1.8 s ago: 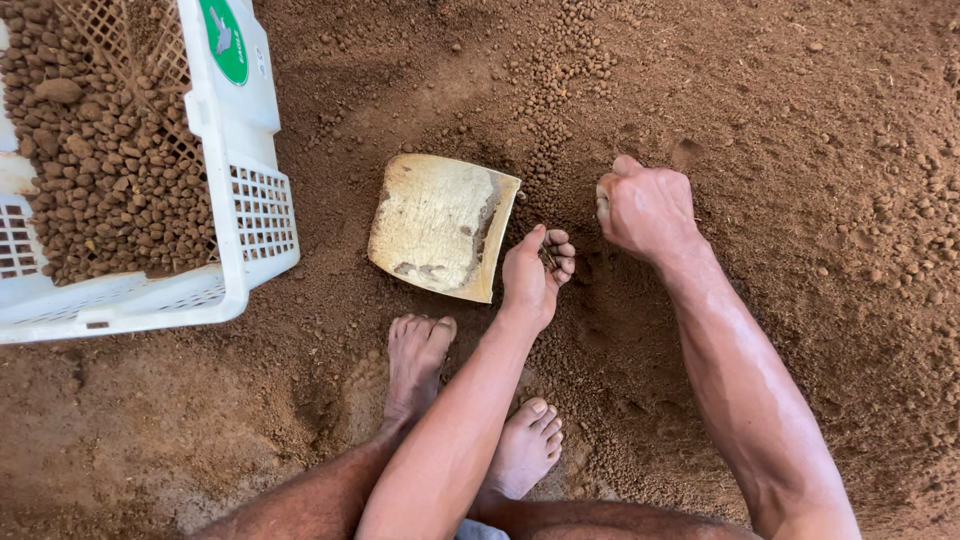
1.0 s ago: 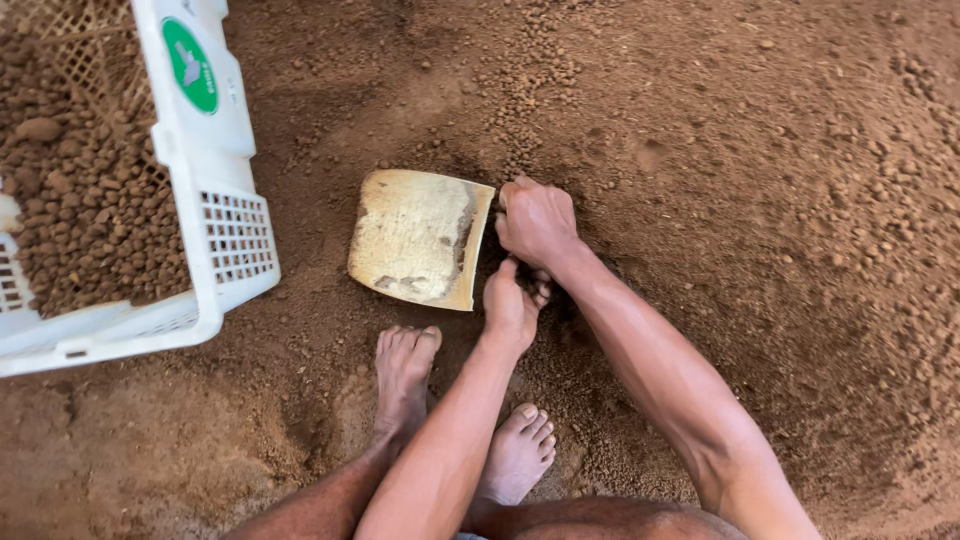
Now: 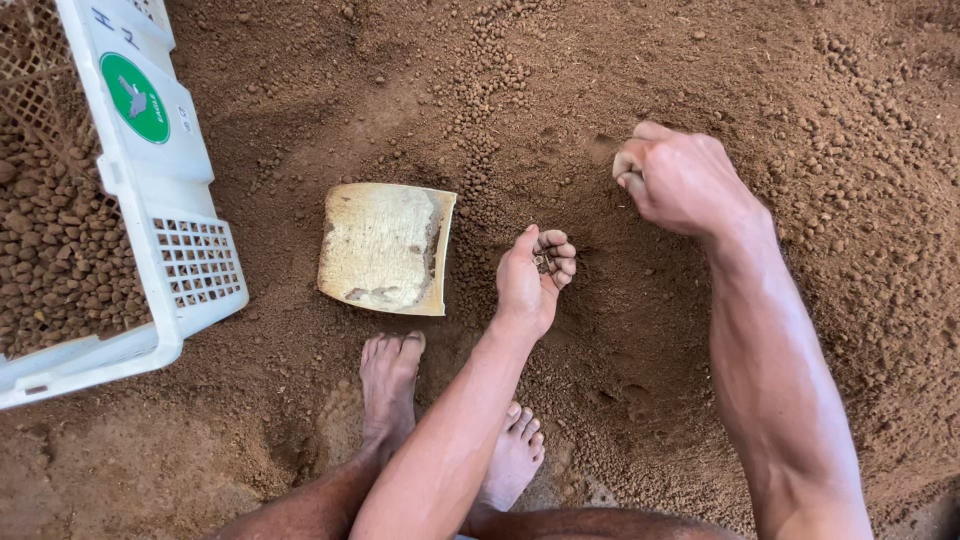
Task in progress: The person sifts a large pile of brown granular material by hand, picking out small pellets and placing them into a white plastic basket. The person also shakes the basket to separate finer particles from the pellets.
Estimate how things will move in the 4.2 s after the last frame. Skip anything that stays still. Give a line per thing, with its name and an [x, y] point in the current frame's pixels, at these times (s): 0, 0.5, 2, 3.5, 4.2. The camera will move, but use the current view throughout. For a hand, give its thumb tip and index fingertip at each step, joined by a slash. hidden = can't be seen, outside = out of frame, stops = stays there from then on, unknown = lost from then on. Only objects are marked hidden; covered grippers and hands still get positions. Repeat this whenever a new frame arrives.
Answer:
handful of small brown pellets and debris: [545, 261] [587, 259] [804, 232] [832, 202] [827, 201]
left hand: [531, 227]/[559, 238] [573, 226]/[594, 236] [804, 188]/[827, 214] [842, 155]/[854, 183] [834, 155]/[847, 183]
right hand: [643, 173]/[635, 194] [616, 269]/[612, 258] outside outside outside

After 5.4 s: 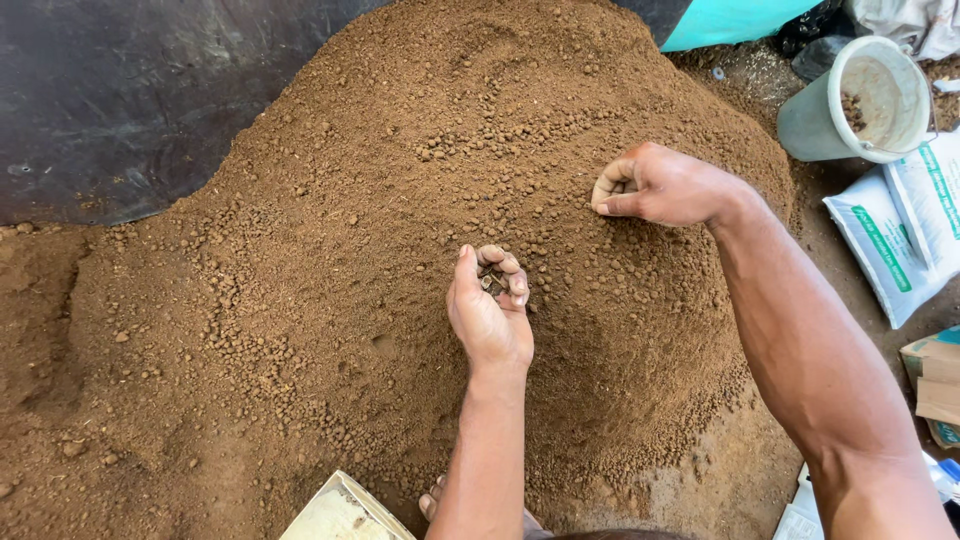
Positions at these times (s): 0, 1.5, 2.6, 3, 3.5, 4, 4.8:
handful of small brown pellets and debris: [492, 279] [465, 306] [365, 334] [349, 342] [351, 343] [298, 381] [290, 385]
left hand: [463, 249]/[494, 256] [431, 276]/[468, 273] [324, 316]/[358, 304] [307, 327]/[340, 314] [302, 331]/[342, 313] [256, 373]/[289, 354] [249, 376]/[280, 356]
right hand: [599, 211]/[600, 212] [491, 204]/[484, 205] [398, 208]/[397, 209] [393, 211]/[389, 217] [348, 319]/[355, 319] [301, 242]/[294, 245] [304, 218]/[296, 224]

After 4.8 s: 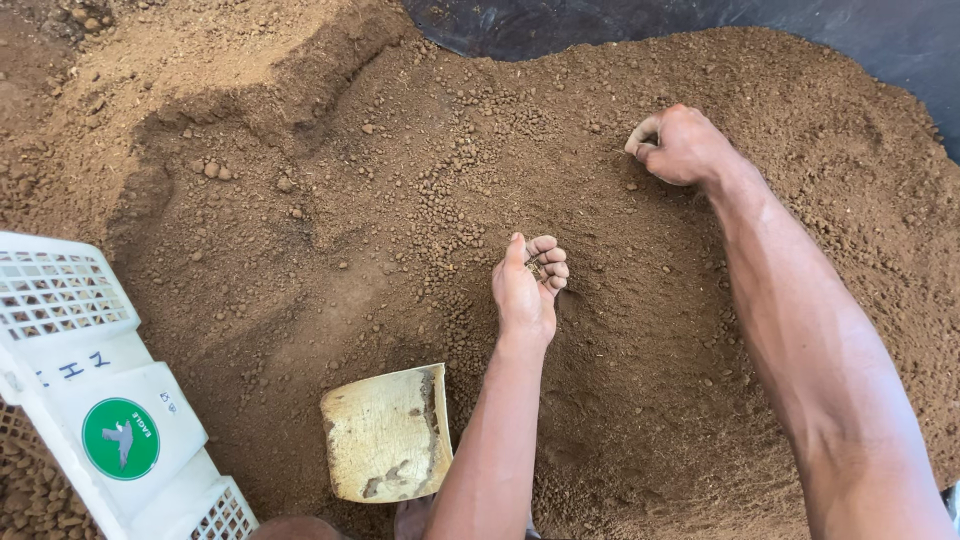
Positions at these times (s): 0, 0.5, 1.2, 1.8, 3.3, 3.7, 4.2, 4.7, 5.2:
handful of small brown pellets and debris: [535, 268] [537, 268] [557, 269] [560, 273] [554, 279] [483, 289] [465, 292] [445, 295] [452, 303]
left hand: [515, 236]/[549, 241] [515, 236]/[550, 242] [534, 235]/[569, 244] [539, 235]/[577, 244] [528, 242]/[563, 252] [456, 261]/[484, 265] [439, 266]/[468, 268] [417, 272]/[445, 272] [424, 277]/[455, 277]
right hand: [644, 156]/[629, 154] [624, 157]/[628, 158] [698, 193]/[689, 195] [670, 209]/[660, 213] [607, 221]/[598, 222] [577, 196]/[568, 203] [529, 182]/[531, 193] [535, 202]/[530, 214] [529, 214]/[528, 225]

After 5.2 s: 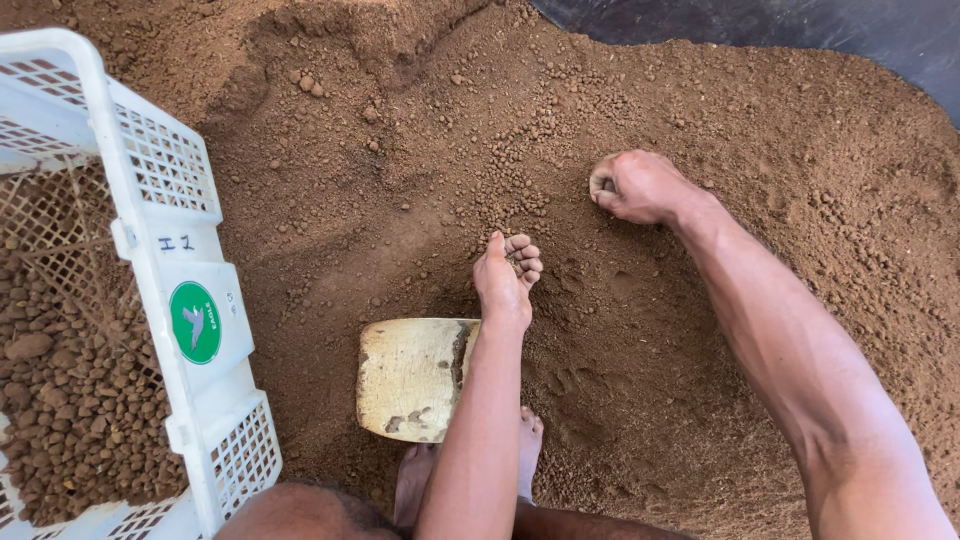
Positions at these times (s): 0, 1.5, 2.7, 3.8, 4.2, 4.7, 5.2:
handful of small brown pellets and debris: [516, 264] [496, 273] [467, 275] [472, 274] [462, 271] [427, 273] [416, 278]
left hand: [495, 233]/[525, 240] [473, 244]/[505, 251] [440, 250]/[469, 252] [454, 244]/[479, 253] [443, 244]/[468, 252] [402, 252]/[427, 252] [390, 255]/[415, 255]
right hand: [612, 197]/[607, 207] [557, 237]/[556, 237] [531, 246]/[534, 252] [516, 192]/[512, 198] [485, 197]/[486, 204] [433, 203]/[435, 203] [429, 209]/[432, 212]

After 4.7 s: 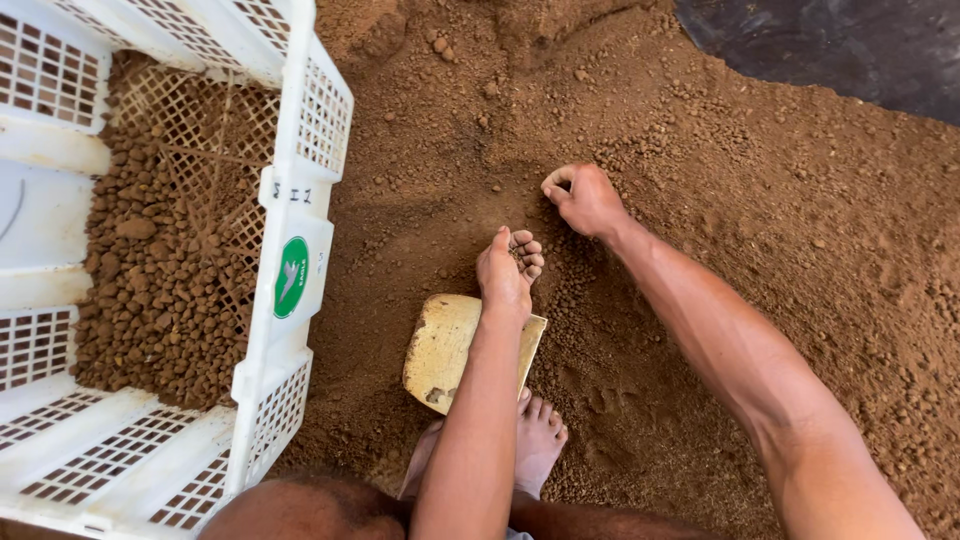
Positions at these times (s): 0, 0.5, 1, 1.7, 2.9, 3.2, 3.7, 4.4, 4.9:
handful of small brown pellets and debris: [519, 256] [506, 258] [505, 259] [533, 262] [521, 252] [530, 249] [535, 247] [540, 237] [533, 241]
left hand: [501, 229]/[526, 237] [488, 229]/[513, 236] [488, 230]/[512, 236] [521, 228]/[544, 241] [514, 224]/[529, 236] [521, 220]/[537, 232] [527, 218]/[542, 231] [532, 209]/[548, 224] [525, 210]/[541, 225]
right hand: [545, 190]/[545, 190] [537, 194]/[538, 198] [524, 194]/[529, 192] [556, 225]/[553, 224] [571, 193]/[565, 196] [583, 172]/[585, 173] [646, 122]/[637, 122] [666, 125]/[658, 123] [652, 107]/[649, 111]

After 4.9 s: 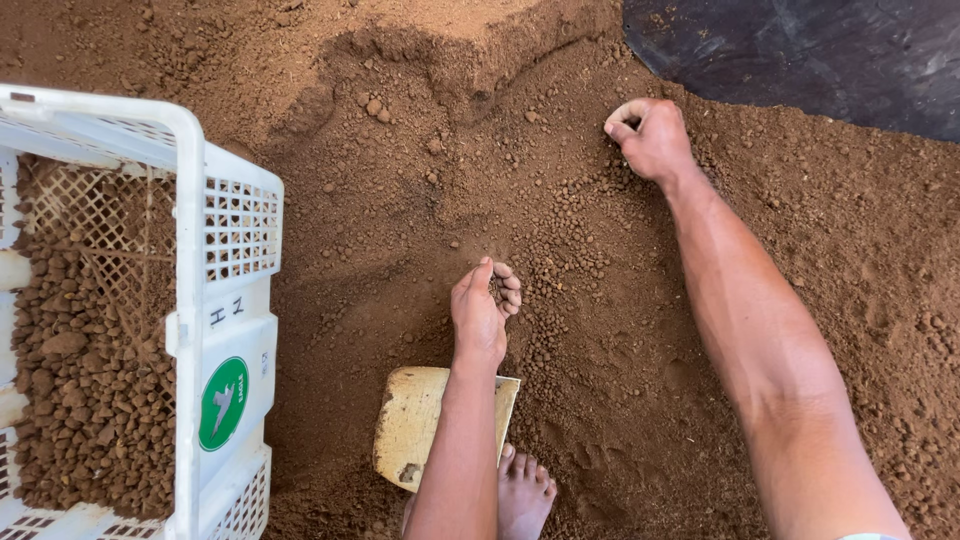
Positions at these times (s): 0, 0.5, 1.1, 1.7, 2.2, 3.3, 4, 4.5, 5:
handful of small brown pellets and debris: [498, 291] [499, 288] [488, 287] [589, 305] [716, 376] [743, 417] [752, 451] [753, 494] [750, 508]
left hand: [486, 259]/[504, 273] [487, 256]/[506, 270] [478, 258]/[497, 271] [581, 265]/[600, 279] [726, 339]/[731, 366] [752, 379]/[764, 403] [769, 412]/[777, 436] [773, 457]/[778, 482] [772, 468]/[778, 499]
right hand: [609, 129]/[607, 132] [607, 128]/[599, 132] [582, 95]/[585, 100] [623, 307]/[622, 295] outside outside outside outside outside

